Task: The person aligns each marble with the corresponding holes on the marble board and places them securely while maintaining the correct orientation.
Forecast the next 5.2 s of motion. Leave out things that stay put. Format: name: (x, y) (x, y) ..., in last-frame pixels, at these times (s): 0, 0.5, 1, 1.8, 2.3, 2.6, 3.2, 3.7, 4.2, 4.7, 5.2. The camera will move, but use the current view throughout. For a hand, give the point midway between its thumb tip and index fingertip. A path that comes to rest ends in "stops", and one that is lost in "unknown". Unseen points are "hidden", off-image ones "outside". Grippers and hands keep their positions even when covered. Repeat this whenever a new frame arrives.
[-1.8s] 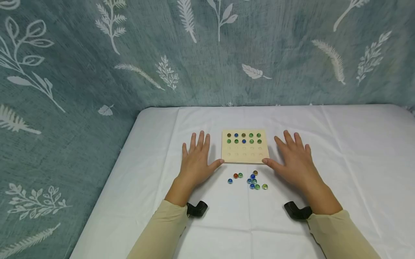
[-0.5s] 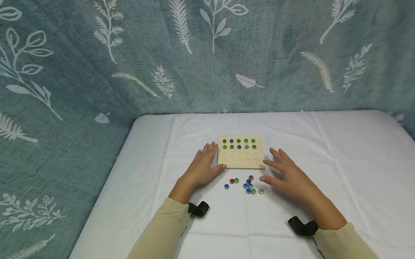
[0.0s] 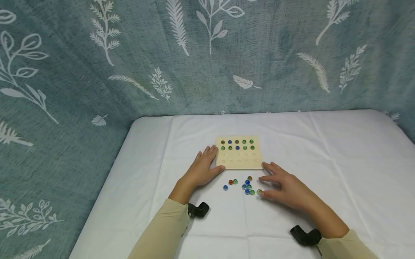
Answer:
yellow-green glass marble: (259, 192) (259, 192) (259, 194) (260, 170) (251, 151) (237, 152) (224, 155) stops
right hand: (262, 185) (261, 191) (260, 194) (260, 170) (253, 151) (240, 150) (227, 155) (227, 156) (230, 153) (247, 154) (253, 179)

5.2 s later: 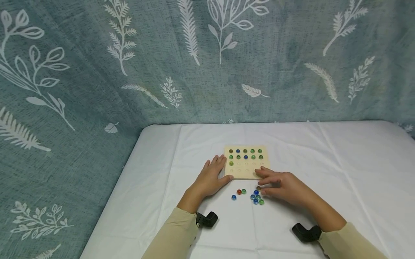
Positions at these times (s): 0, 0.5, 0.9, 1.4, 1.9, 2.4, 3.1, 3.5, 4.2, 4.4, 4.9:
dark blue glass marble: (256, 193) (256, 193) (256, 193) (256, 192) (256, 187) (247, 170) (234, 168) (232, 170) stops
right hand: (261, 187) (261, 193) (259, 189) (258, 191) (256, 185) (249, 168) (236, 168) (235, 170) (236, 170) (241, 169) (262, 168)

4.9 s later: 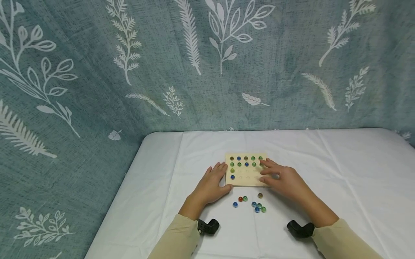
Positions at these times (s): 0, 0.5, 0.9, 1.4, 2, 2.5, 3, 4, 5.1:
amber glass marble: (260, 196) (260, 196) (260, 196) (260, 196) (260, 195) (259, 190) (247, 174) (240, 169) (240, 171)
right hand: (262, 175) (263, 187) (261, 191) (260, 192) (260, 195) (259, 190) (248, 172) (242, 170) (241, 171)

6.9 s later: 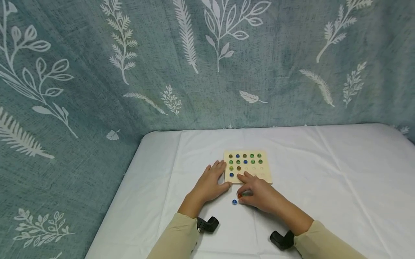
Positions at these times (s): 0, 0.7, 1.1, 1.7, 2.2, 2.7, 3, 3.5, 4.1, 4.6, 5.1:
red glass marble: (240, 196) (239, 194) (240, 175) stops
right hand: (241, 197) (242, 193) (242, 175) (241, 170) (242, 174) (242, 172) (244, 174) (249, 182) (247, 188) (247, 193) (247, 196)

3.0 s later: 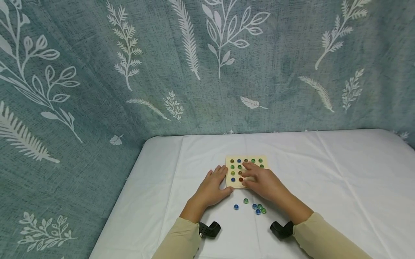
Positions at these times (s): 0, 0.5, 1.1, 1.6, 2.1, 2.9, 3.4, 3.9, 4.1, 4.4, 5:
green glass marble: (246, 201) (246, 201) (246, 201) (246, 201) (246, 200) (245, 192) (251, 176) (249, 171) stops
right hand: (246, 178) (251, 187) (248, 192) (249, 198) (248, 200) (247, 192) (253, 176) (251, 166) (251, 167) (249, 170) (250, 171)

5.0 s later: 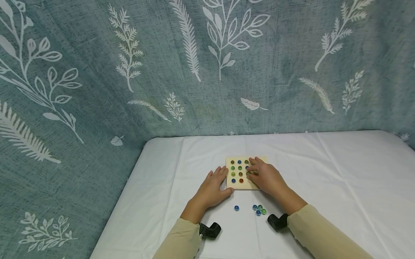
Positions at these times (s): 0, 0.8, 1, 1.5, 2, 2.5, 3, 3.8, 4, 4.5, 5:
light blue glass marble: (237, 208) (237, 208) (237, 208) (237, 208) (237, 208) (237, 208) (237, 204) (255, 175) (253, 175) (251, 178) (249, 180)
right hand: (250, 172) (248, 182) (246, 191) (240, 202) (240, 205) (240, 208) (240, 202) (257, 172) (256, 174) (253, 179) (253, 181)

